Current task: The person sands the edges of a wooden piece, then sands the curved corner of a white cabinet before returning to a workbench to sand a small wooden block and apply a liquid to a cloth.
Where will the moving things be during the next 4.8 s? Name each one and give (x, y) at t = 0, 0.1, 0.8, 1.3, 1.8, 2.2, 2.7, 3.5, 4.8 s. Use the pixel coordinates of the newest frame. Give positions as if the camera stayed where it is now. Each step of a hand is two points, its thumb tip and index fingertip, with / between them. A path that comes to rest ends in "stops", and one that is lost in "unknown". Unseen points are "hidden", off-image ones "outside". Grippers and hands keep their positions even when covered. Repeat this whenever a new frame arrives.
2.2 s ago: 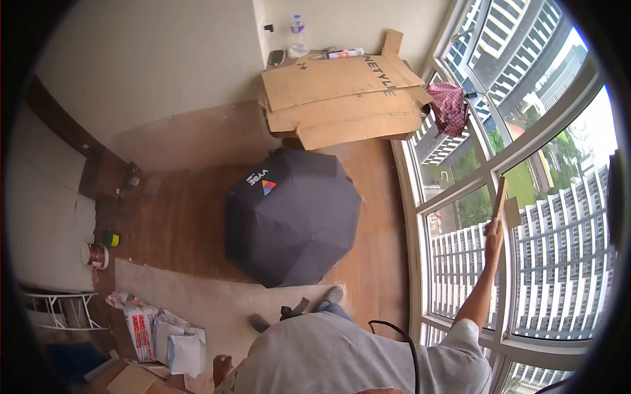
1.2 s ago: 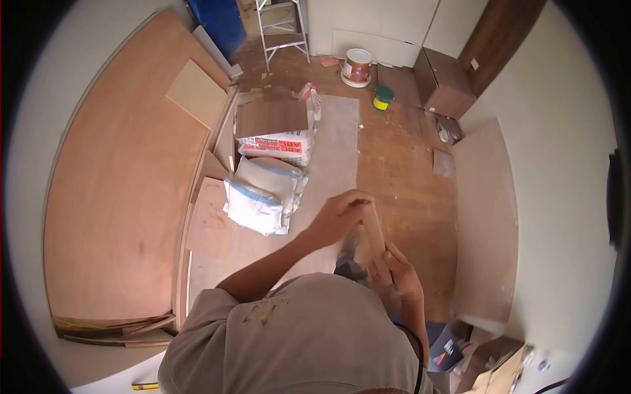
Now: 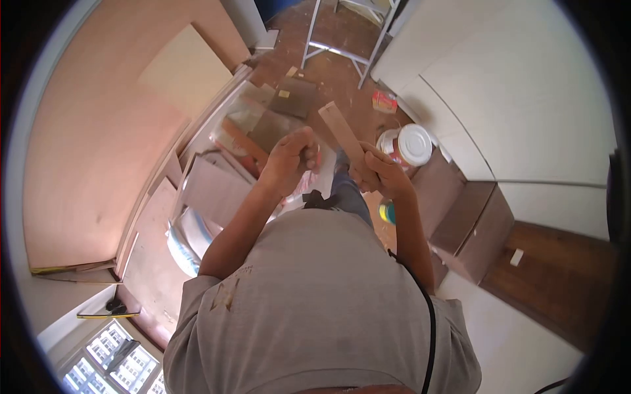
wooden sanding block: (345, 141) (358, 99) outside outside outside outside outside outside outside
left hand: (311, 132)/(310, 147) (321, 84)/(323, 91) outside outside outside outside outside outside outside
right hand: (375, 149)/(345, 146) (380, 102)/(355, 104) outside outside outside outside outside outside outside

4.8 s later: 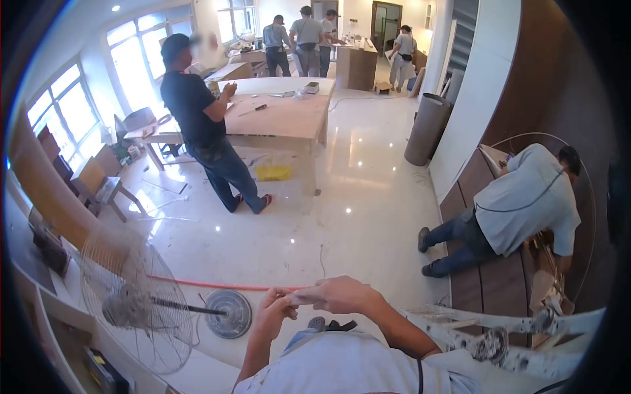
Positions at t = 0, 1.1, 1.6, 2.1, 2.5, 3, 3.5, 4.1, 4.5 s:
wooden sanding block: (310, 298) (374, 99) (374, 75) (362, 63) (366, 69) (369, 75) hidden hidden hidden
left hand: (287, 294)/(290, 291) (367, 97)/(366, 100) (366, 75)/(366, 78) (352, 62)/(353, 64) (348, 54)/(348, 56) (340, 51)/(340, 53) (330, 52)/(329, 55) (324, 55)/(325, 57) (314, 43)/(312, 43)
right hand: (317, 305)/(300, 295) (377, 99)/(374, 94) (376, 76)/(373, 73) (364, 63)/(361, 61) (381, 82)/(382, 84) (365, 73)/(365, 76) (353, 68)/(354, 70) (341, 60)/(339, 61) (340, 64)/(338, 65)

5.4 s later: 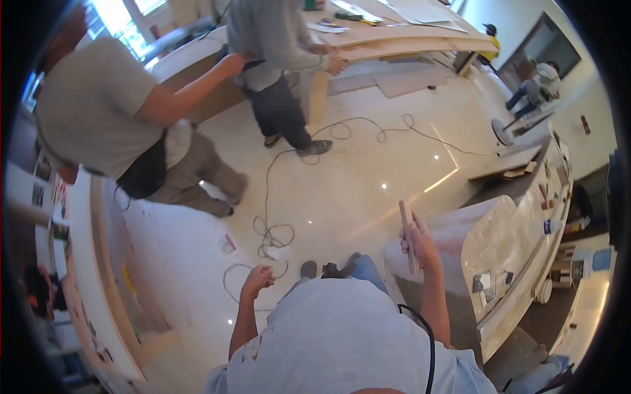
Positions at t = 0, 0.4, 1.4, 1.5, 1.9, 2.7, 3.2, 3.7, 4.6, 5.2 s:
wooden sanding block: (407, 236) (430, 163) (485, 92) (493, 91) (501, 80) (514, 62) (510, 64) (513, 74) (523, 70) (531, 74)
left hand: (271, 266)/(272, 267) (404, 152)/(403, 148) (470, 81)/(468, 85) (481, 81)/(480, 84) (495, 74)/(493, 76) (508, 58)/(506, 58) (509, 42)/(508, 43) (512, 42)/(512, 43) (525, 49)/(525, 50) (535, 56)/(535, 57)
right hand: (410, 221)/(408, 209) (431, 173)/(433, 148) (486, 98)/(485, 89) (494, 97)/(493, 88) (504, 83)/(503, 75) (514, 63)/(515, 60) (510, 60)/(509, 62) (512, 70)/(511, 72) (522, 67)/(521, 68) (531, 72)/(530, 73)

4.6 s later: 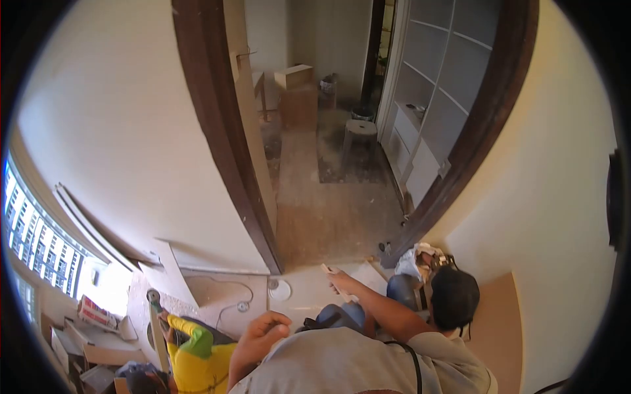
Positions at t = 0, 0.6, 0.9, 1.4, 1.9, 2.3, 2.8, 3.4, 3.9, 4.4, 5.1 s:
wooden sanding block: (337, 282) (343, 172) (336, 145) (327, 127) (321, 115) (313, 81) (305, 45) (297, 48) (308, 40) outside outside
left hand: (285, 325)/(287, 320) (322, 132)/(323, 138) (312, 109)/(313, 113) (304, 72)/(305, 74) (287, 66)/(288, 67) (275, 66)/(273, 67) (286, 56)/(283, 54) (296, 19)/(296, 18) outside outside outside
right hand: (326, 271)/(324, 268) (337, 165)/(335, 166) (334, 141)/(333, 141) (336, 116)/(337, 119) (321, 114)/(320, 117) (311, 80)/(312, 83) (306, 47)/(306, 42) (299, 49)/(297, 48) (306, 39)/(305, 41) outside outside

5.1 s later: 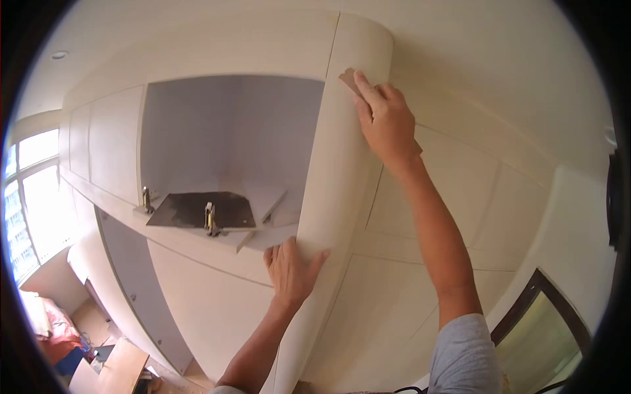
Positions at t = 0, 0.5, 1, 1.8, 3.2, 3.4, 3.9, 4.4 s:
wooden sanding block: (363, 97) (352, 34) (348, 36) (355, 65) (332, 191) (341, 143) (328, 198) (316, 264)
left hand: (327, 250)/(299, 240) (327, 250)/(296, 236) (325, 252)/(296, 238) (321, 254)/(294, 238) (311, 254)/(296, 242) (310, 254)/(296, 244) (304, 264)/(291, 251) (291, 265)/(287, 255)
right hand: (360, 96)/(360, 74) (352, 39)/(351, 19) (356, 44)/(353, 25) (349, 56)/(354, 40) (340, 190)/(330, 168) (341, 163)/(328, 138) (335, 215)/(316, 196) (324, 259)/(304, 247)

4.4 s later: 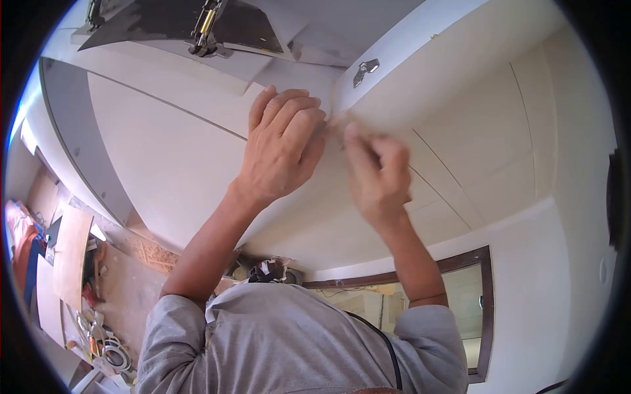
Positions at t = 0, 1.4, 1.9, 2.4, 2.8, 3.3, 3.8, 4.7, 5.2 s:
wooden sanding block: (359, 145) (403, 175) (383, 173) (356, 168) (341, 162) (335, 160) (332, 156) (341, 153) (371, 170)
left hand: (317, 131)/(320, 114) (327, 123)/(331, 109) (329, 121)/(324, 113) (315, 152)/(312, 133) (337, 151)/(329, 153) (333, 147)/(326, 154) (327, 146)/(322, 152) (332, 138)/(334, 147) (348, 135)/(341, 105)
right hand: (365, 139)/(359, 116) (389, 181)/(403, 158) (372, 175)/(399, 160) (345, 169)/(374, 148) (341, 186)/(358, 151) (332, 189)/(344, 162) (329, 186)/(343, 158) (342, 185)/(355, 153) (366, 183)/(379, 160)

